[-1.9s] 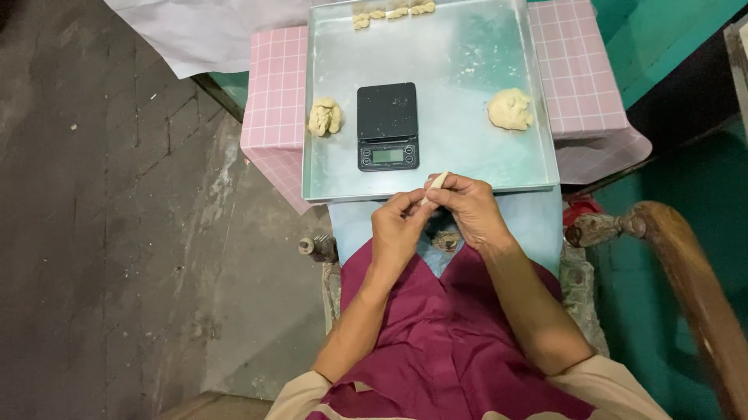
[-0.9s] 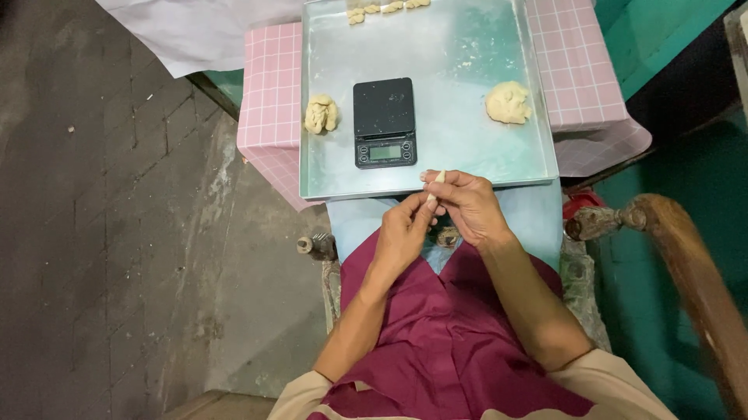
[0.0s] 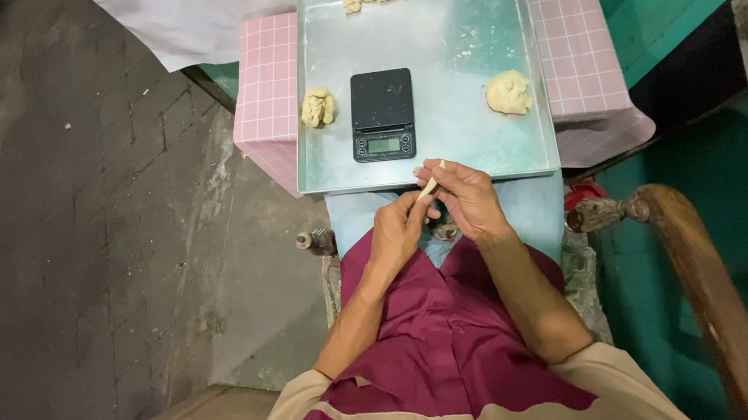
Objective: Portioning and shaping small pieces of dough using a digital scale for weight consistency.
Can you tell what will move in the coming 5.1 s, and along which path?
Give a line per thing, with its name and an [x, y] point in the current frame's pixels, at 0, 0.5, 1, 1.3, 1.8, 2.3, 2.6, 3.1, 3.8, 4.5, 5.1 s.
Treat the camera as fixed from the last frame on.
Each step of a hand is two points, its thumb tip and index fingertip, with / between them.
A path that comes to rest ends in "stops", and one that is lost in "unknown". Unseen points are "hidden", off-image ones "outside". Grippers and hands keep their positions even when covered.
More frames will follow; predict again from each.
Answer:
thin dough strip: [430, 186] [430, 182] [433, 190] [432, 186] [433, 191] [425, 194] [423, 198] stops
left hand: [428, 197]/[435, 201] [429, 194]/[435, 199] [434, 209]/[426, 207] [427, 205]/[431, 209] [435, 218]/[426, 217] [420, 206]/[428, 211] [429, 208]/[433, 212] [434, 216]/[429, 216] [426, 214]/[429, 217] [425, 218]/[429, 220] [430, 229]/[423, 232]
right hand: [433, 170]/[425, 163] [422, 179]/[418, 173] [430, 178]/[426, 173] [434, 169]/[424, 164] [435, 171]/[427, 162] [422, 179]/[411, 175] [416, 184]/[403, 182] [425, 178]/[414, 177] [440, 165]/[420, 167] [427, 174]/[419, 169] [430, 179]/[426, 162]

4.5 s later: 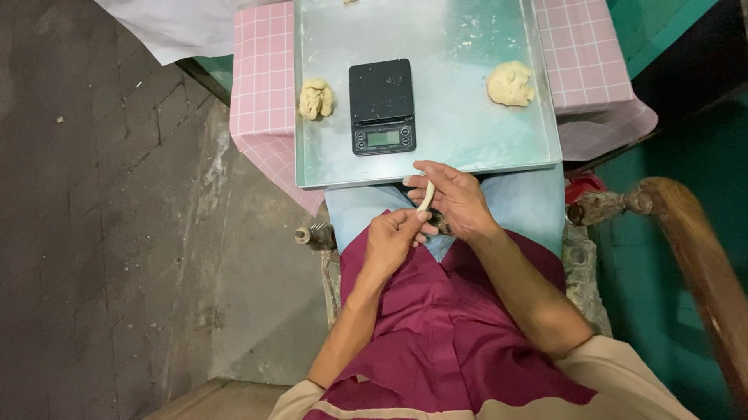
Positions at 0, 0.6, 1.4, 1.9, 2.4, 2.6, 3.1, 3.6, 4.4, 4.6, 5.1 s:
thin dough strip: [428, 196] [426, 197] [429, 193] [430, 185] [430, 190] [431, 191] [429, 199] [427, 198] [406, 190] [410, 191] [415, 192]
left hand: [425, 212]/[429, 214] [430, 224]/[423, 226] [419, 216]/[427, 221] [432, 191]/[424, 187] [439, 202]/[427, 197] [433, 205]/[427, 197] [430, 215]/[424, 203] [429, 221]/[419, 212] [407, 200]/[413, 199] [414, 212]/[409, 205] [416, 204]/[409, 195]
right hand: [427, 167]/[418, 163] [430, 172]/[426, 155] [434, 169]/[431, 150] [422, 185]/[424, 153] [421, 180]/[420, 179] [423, 178]/[417, 176] [425, 181]/[422, 178] [432, 173]/[419, 171] [410, 188]/[410, 199] [405, 192]/[407, 187] [420, 182]/[418, 176]

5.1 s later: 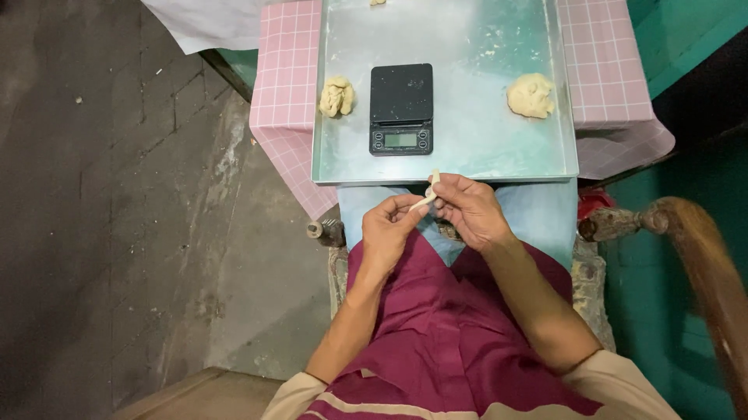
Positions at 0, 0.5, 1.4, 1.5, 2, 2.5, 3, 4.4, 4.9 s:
left hand: [429, 207]/[423, 198] [421, 206]/[414, 196] [421, 203]/[420, 190] [420, 201]/[418, 191] [417, 205]/[415, 196] [420, 205]/[418, 197] [416, 201]/[411, 192] [418, 206]/[417, 198] [410, 203]/[410, 196]
right hand: [434, 186]/[432, 180] [435, 189]/[432, 183] [429, 205]/[421, 193] [424, 216]/[422, 196] stops

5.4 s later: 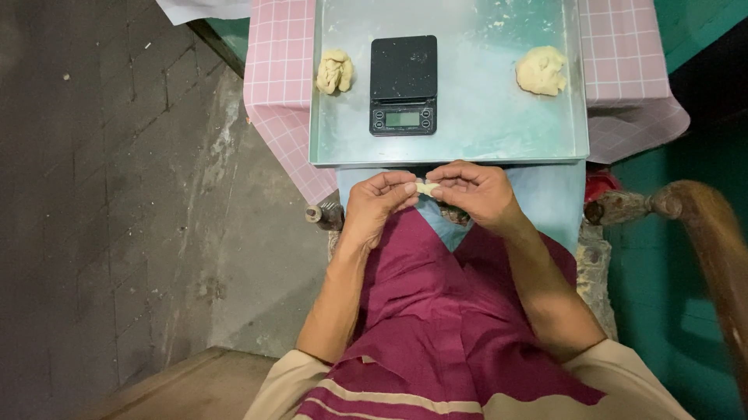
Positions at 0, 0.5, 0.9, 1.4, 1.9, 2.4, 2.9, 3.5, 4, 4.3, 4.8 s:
thin dough strip: [427, 187] [428, 186] [435, 182] [421, 66] outside stops
left hand: [413, 186]/[412, 177] [415, 185]/[412, 176] [434, 175]/[430, 170] [420, 54]/[417, 53] outside outside outside [241, 44]/[220, 27] [319, 249]/[329, 262] [307, 216]/[308, 224] [319, 294]/[329, 303]
right hand: [434, 193]/[432, 176] [439, 185]/[438, 172] [439, 181]/[441, 166] [489, 125]/[493, 121] [488, 125]/[484, 120] [498, 129]/[492, 124] [495, 135]/[489, 130] [537, 97]/[545, 84] [540, 84]/[555, 63] [601, 76]/[604, 63] [606, 90]/[608, 87]

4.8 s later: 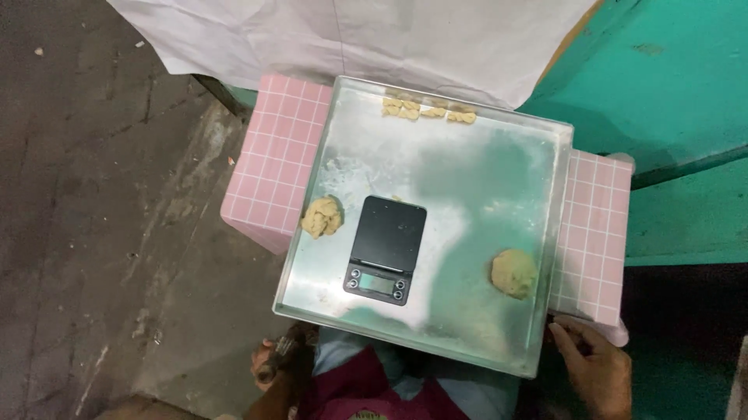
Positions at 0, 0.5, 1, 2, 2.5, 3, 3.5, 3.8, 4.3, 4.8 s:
smooth dough ball: [513, 273] [513, 273] [513, 273] [513, 273] [513, 273] [520, 253] [495, 299] [492, 312] [492, 310] [470, 327]
left hand: [255, 396]/[264, 404] [259, 368]/[264, 379] [280, 341]/[278, 347] [186, 381]/[193, 369] [454, 321]/[461, 295] [531, 272]/[524, 238] [513, 328]/[506, 285] [504, 333]/[508, 296] [507, 327]/[506, 308] [481, 343]/[481, 317]
right hand: [558, 331]/[560, 323] [575, 327]/[581, 319] [502, 345]/[504, 325] [515, 328]/[529, 304] [527, 309]/[532, 294] [548, 302]/[557, 287] [513, 318]/[531, 288] [501, 325]/[511, 306] [515, 309]/[520, 298] [550, 298]/[558, 284]

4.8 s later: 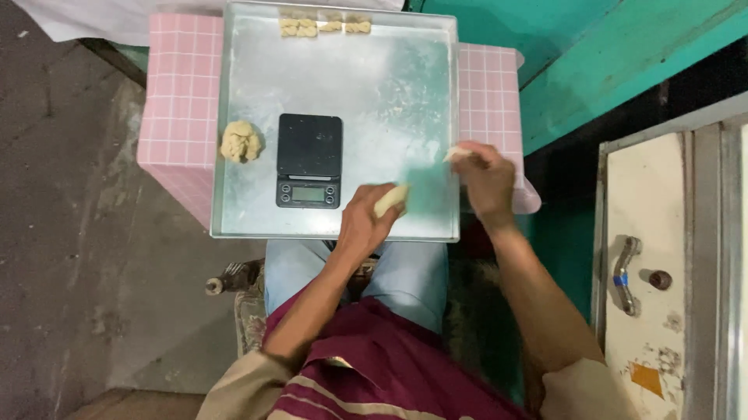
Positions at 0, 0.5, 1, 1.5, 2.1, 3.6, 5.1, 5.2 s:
smooth dough ball: [392, 201] [399, 165] stops
small dough piece: [456, 154] [411, 178] [310, 155] [345, 171] [390, 201] [393, 201] [397, 195] [394, 195]
left hand: [399, 207]/[396, 185] [418, 188]/[412, 170] [305, 155]/[306, 149] [345, 167]/[342, 166] [389, 212]/[384, 200] [390, 206]/[387, 202] [398, 202]/[403, 181] [394, 201]/[394, 182]
right hand: [452, 158]/[457, 146] [414, 180]/[422, 171] [408, 184]/[409, 179] [404, 194]/[403, 182] [392, 207]/[396, 191] [393, 201]/[393, 193] [407, 191]/[407, 192] [405, 189]/[403, 187]

